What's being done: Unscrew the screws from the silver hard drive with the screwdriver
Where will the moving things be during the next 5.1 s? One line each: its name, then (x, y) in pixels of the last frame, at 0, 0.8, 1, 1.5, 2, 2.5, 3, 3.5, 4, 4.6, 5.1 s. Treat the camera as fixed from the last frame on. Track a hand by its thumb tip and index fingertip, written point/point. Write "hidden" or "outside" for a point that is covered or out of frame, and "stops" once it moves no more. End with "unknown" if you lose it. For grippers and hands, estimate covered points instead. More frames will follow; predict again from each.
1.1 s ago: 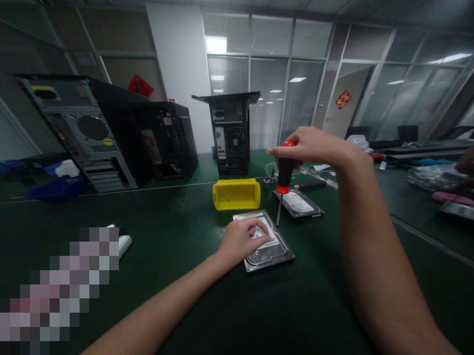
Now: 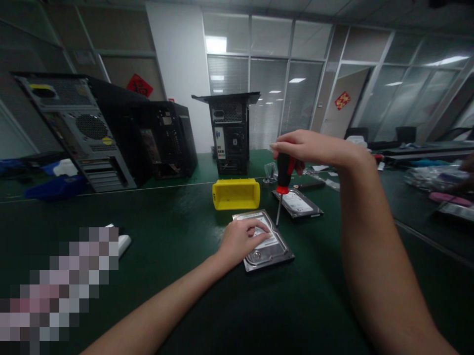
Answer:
left hand: (270, 235)/(268, 233) (272, 237)/(268, 235) (272, 237)/(267, 236) (273, 236)/(268, 235) (270, 233)/(268, 234) (271, 235)/(268, 234) (286, 244)/(279, 240) (306, 267)/(294, 257) (305, 264)/(290, 256) (292, 265)/(289, 247) (296, 261)/(295, 256)
right hand: (269, 150)/(277, 160) (273, 147)/(270, 157) (268, 150)/(270, 160) (267, 154)/(275, 163) (274, 153)/(271, 158) (267, 152)/(272, 160) (265, 151)/(269, 159) stops

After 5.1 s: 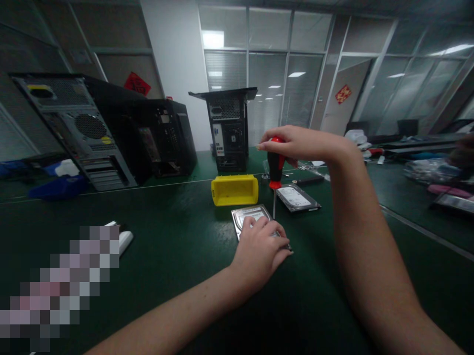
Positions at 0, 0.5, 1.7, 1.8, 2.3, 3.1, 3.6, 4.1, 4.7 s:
right hand: (259, 150)/(262, 153) (259, 150)/(263, 154) (259, 152)/(264, 155) (260, 153)/(265, 155) (260, 151)/(264, 154) (261, 157)/(261, 151) (259, 159)/(266, 158) (258, 150)/(277, 155) (261, 148)/(275, 157)

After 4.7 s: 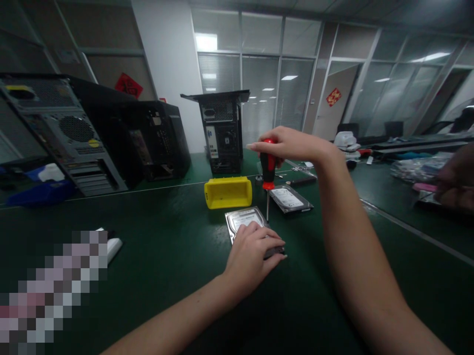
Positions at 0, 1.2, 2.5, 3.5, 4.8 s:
red and black screwdriver: (268, 177) (269, 178) (267, 178) (269, 174) (285, 190)
right hand: (252, 151)/(266, 159) (251, 154)/(254, 153) (248, 153)/(263, 158) (257, 148)/(257, 144) (270, 169)/(274, 169)

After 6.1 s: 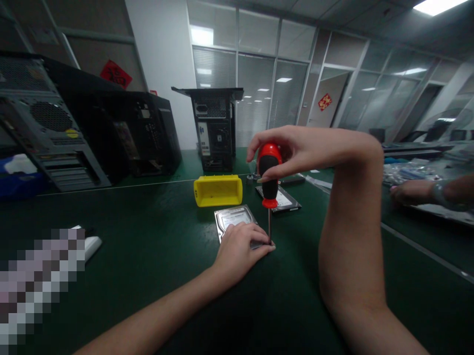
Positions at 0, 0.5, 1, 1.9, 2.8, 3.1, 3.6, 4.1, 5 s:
right hand: (265, 182)/(250, 164) (263, 185)/(255, 171) (258, 177)/(248, 164) (248, 150)/(251, 172) (257, 159)/(250, 169) (260, 164)/(261, 172) (256, 162)/(267, 170) (248, 150)/(254, 169) (257, 160)/(259, 166)

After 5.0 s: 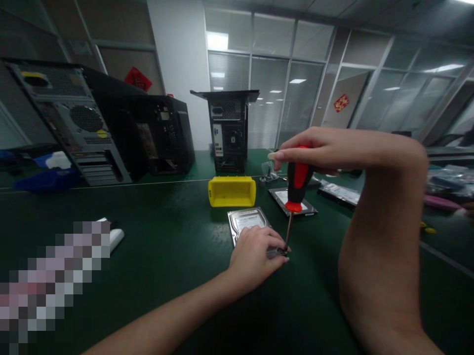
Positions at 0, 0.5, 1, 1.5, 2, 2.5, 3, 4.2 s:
right hand: (280, 163)/(278, 169) (280, 163)/(280, 169) (279, 165)/(280, 171) (277, 155)/(278, 167) (277, 167)/(276, 171) (274, 160)/(283, 174) (277, 153)/(281, 167) (281, 159)/(283, 170)

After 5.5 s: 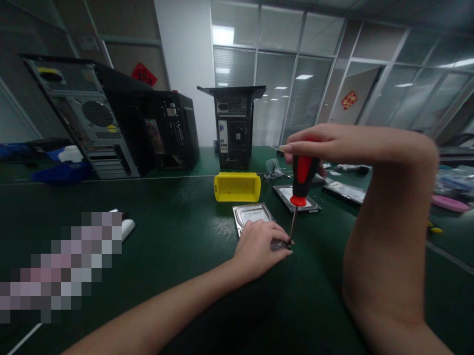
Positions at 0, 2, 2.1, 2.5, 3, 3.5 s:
right hand: (282, 155)/(288, 165) (286, 148)/(282, 160) (286, 157)/(285, 165) (285, 155)/(291, 163) (279, 144)/(283, 163) (286, 153)/(292, 168)

